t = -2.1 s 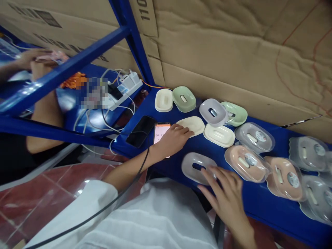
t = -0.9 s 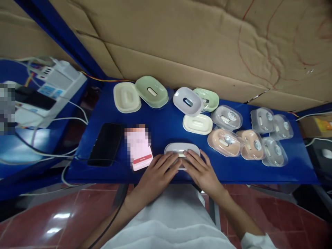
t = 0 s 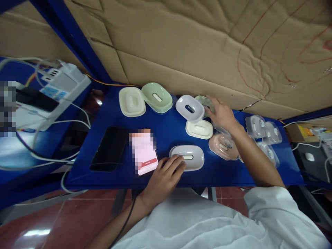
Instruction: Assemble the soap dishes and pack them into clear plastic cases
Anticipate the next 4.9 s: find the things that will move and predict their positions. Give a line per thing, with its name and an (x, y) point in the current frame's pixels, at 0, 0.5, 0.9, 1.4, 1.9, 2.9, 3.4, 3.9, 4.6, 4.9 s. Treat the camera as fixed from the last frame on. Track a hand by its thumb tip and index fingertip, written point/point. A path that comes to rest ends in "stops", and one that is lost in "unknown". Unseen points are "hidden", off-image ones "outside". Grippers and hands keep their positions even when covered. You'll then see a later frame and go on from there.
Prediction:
lavender slotted soap dish: (187, 158) (186, 154) (184, 155) (184, 157) (252, 116) (238, 119) stops
green slotted soap dish: (204, 104) (204, 104) (204, 104) (204, 104) (204, 104) (207, 100) (206, 151) (187, 159) stops
cream soap dish tray: (200, 129) (200, 129) (200, 129) (200, 129) (200, 129) (187, 147) (188, 160) (185, 160) (187, 158) (187, 158)
clear plastic lid with sticker: (207, 105) (206, 146) (184, 153) (184, 155) (253, 115) (239, 117) stops
clear plastic lid with sticker: hidden hidden hidden hidden hidden (199, 113) (199, 113) (199, 113) (198, 112) (193, 147)
left hand: (179, 172)/(188, 166) (176, 167)/(186, 156) (180, 165)/(185, 149) (174, 167)/(179, 157) (198, 155)/(207, 142) (182, 163)/(187, 159) (179, 173)/(189, 169) (179, 172)/(184, 163) (181, 170)/(185, 160) (178, 168)/(179, 152)
right hand: (205, 107)/(207, 96) (224, 139)/(218, 131) (192, 161)/(185, 147) (191, 167)/(181, 161) (249, 123)/(252, 111) (213, 112)/(209, 108) (216, 168)/(216, 154) (194, 174)/(184, 166) (199, 122)/(199, 103) (198, 160)/(194, 137)

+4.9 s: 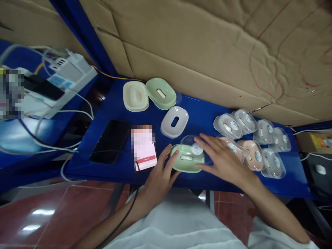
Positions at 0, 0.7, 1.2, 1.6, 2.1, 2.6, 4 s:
green slotted soap dish: (187, 158) (187, 158) (186, 158) (185, 158) (187, 156) (188, 151) (186, 150)
clear plastic lid with sticker: (193, 147) (187, 157) (187, 158) (185, 157) (188, 155) (188, 150) (186, 149)
left hand: (177, 168)/(179, 151) (176, 167)/(184, 151) (176, 167)/(188, 152) (176, 165)/(185, 147) (178, 166)/(186, 149) (158, 162)/(149, 147) (178, 160)/(182, 148)
right hand: (198, 162)/(195, 137) (187, 171)/(186, 148) (184, 172)/(190, 147) (182, 174)/(187, 147) (185, 170)/(187, 146) (186, 162)/(191, 142) (183, 162)/(184, 144)

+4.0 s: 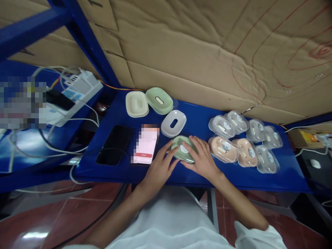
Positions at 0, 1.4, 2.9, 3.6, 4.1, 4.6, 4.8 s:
lavender slotted soap dish: (174, 123) (186, 160) (180, 175) (184, 162) (180, 163) stops
green slotted soap dish: (184, 149) (201, 120) stops
green slotted soap dish: (159, 100) (160, 101) (183, 136) stops
cream soap dish tray: hidden hidden (182, 145) (184, 163) (180, 163) stops
clear plastic lid with sticker: (184, 149) (201, 119) stops
clear plastic lid with sticker: hidden hidden (171, 110) (171, 110) (171, 110) (171, 110) (165, 107)
left hand: (177, 159)/(180, 147) (174, 171)/(183, 167) (160, 192)/(164, 182) (177, 175)/(181, 171) (173, 174)/(176, 172) stops
right hand: (182, 161)/(182, 144) (159, 112)/(159, 104) (199, 172)/(189, 172) (191, 180)/(184, 172) (186, 181)/(179, 173) (187, 126)/(176, 116) (179, 121)/(169, 104)

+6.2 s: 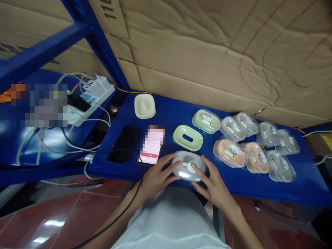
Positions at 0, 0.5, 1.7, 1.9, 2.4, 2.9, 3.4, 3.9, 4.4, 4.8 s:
lavender slotted soap dish: (188, 167) (190, 167) (194, 166) (194, 163) (194, 163) (193, 162) (190, 119) (177, 108) stops
green slotted soap dish: (188, 138) (188, 138) (188, 138) (188, 138) (188, 138) (188, 138) (188, 138) (188, 138) (188, 138) (197, 134)
cream soap dish tray: (145, 106) (145, 106) (145, 106) (145, 106) (145, 106) (145, 106) (145, 106) (145, 104) (168, 121) (181, 173)
clear plastic lid with sticker: (189, 166) (191, 167) (195, 166) (195, 163) (195, 162) (194, 162) (190, 117) (177, 107) stops
left hand: (178, 176)/(183, 161) (177, 178)/(182, 166) (185, 177)/(190, 167) (184, 176)/(188, 166) (185, 176)/(190, 163) (184, 175)/(189, 161) (141, 139)/(138, 129) (152, 117)/(151, 115) (166, 135)/(162, 133) (170, 184)/(174, 177)
right hand: (196, 181)/(193, 165) (196, 185)/(191, 173) (201, 183)/(197, 172) (199, 180)/(197, 171) (199, 180)/(198, 168) (197, 176)/(201, 159) (193, 130)/(193, 112) (198, 130)/(196, 118) (199, 165)/(198, 152) (206, 148)/(201, 140)

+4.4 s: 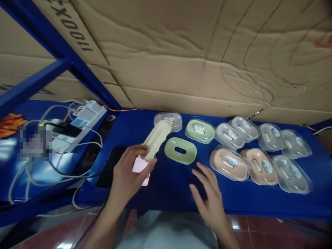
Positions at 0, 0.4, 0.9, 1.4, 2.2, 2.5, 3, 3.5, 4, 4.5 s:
green slotted soap dish: (181, 150) (188, 148) (186, 175) (186, 173) (191, 169) (186, 168) (189, 167) (187, 172) (181, 173) (181, 175)
cream soap dish tray: (156, 139) (174, 196) (186, 177) (187, 173) (190, 169) (185, 167) (189, 167) (186, 172) (180, 173) (180, 175)
clear plastic lid with sticker: (231, 163) (231, 163) (231, 163) (230, 161) (200, 159) (194, 147) (194, 147) (190, 146) (188, 147) (185, 148)
left hand: (151, 158)/(147, 155) (160, 212)/(164, 204) (176, 193)/(179, 181) (183, 185)/(185, 172) (188, 182)/(185, 155) (184, 183)/(180, 158) (179, 183)/(185, 177) (182, 188)/(186, 178) (173, 187)/(179, 180) (175, 190)/(178, 184)
right hand: (192, 185)/(189, 170) (197, 166)/(191, 157) (204, 192)/(189, 184) (227, 167)/(229, 153) (207, 173)/(206, 164) (197, 177)/(195, 165) (200, 181)/(192, 172) (200, 161)/(195, 148) (202, 160)/(192, 150) (195, 161)/(190, 149)

